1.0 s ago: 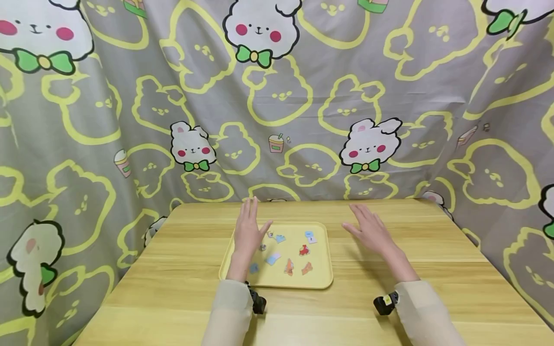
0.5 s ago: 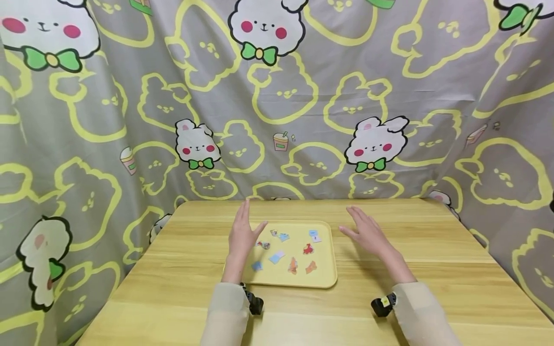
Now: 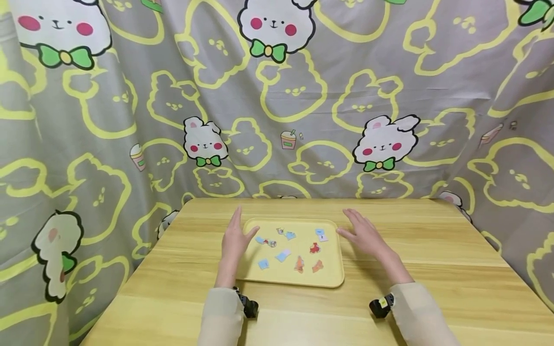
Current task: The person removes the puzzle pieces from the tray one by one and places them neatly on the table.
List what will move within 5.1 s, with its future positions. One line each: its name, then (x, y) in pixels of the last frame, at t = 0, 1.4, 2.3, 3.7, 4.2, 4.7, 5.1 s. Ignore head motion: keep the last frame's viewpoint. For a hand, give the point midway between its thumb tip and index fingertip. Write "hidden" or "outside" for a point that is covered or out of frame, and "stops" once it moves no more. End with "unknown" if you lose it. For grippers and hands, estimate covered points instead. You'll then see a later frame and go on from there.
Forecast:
left hand: (248, 218) (239, 235) (238, 242) stops
right hand: (343, 220) (328, 228) (323, 233) (321, 235) (321, 237) (320, 235) (320, 231)

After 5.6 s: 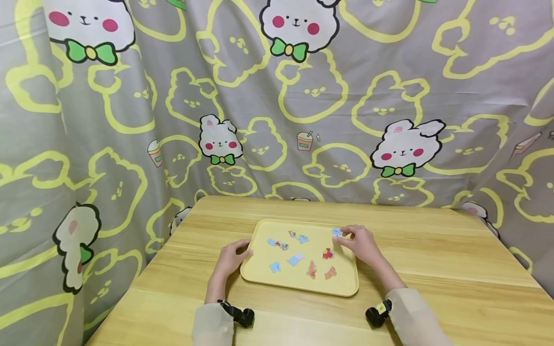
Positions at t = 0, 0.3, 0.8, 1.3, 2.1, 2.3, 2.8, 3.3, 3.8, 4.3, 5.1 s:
light blue and white puzzle piece: (337, 233) (342, 234) (349, 234) (358, 236) (370, 241) (373, 241) stops
right hand: (338, 237) (343, 236) (350, 237) (359, 239) (372, 244) (374, 245) stops

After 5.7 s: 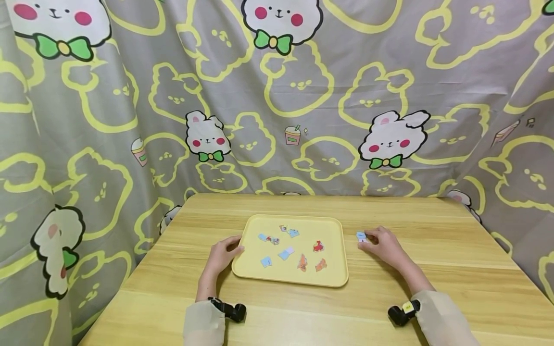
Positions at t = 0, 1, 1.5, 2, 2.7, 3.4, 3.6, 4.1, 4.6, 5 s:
right hand: (364, 240) (351, 235) (341, 239) (335, 241) (326, 244) (319, 248) stops

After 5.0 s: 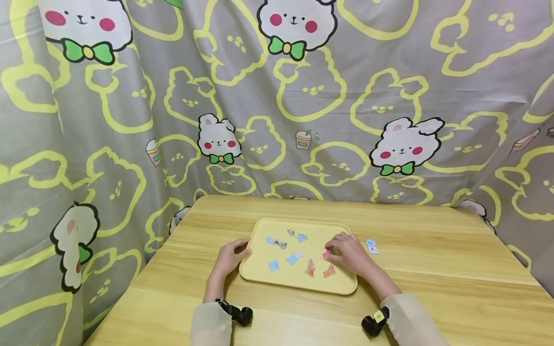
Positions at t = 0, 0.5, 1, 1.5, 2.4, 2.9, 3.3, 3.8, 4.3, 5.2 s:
red puzzle piece: (327, 252) (325, 253) (327, 247) (331, 246) (341, 245) (347, 245) (354, 244) (362, 244) (372, 244) (385, 246)
right hand: (326, 255) (325, 255) (327, 249) (332, 248) (343, 248) (349, 247) (356, 247) (365, 247) (375, 247) (390, 247)

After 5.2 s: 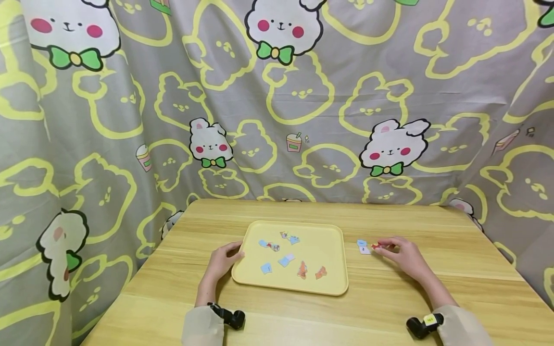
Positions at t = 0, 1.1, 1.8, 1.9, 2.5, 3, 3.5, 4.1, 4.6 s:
right hand: (380, 247) (384, 249) (383, 251) (383, 251) (383, 253) (382, 252) (380, 249) (373, 250) (362, 251)

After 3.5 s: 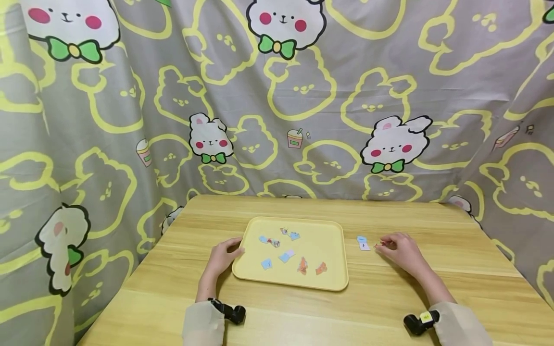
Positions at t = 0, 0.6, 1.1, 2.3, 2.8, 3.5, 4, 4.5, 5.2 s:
right hand: (381, 246) (373, 247) (363, 248) (330, 262) (325, 266) (322, 269) (322, 269) (323, 268) (323, 263)

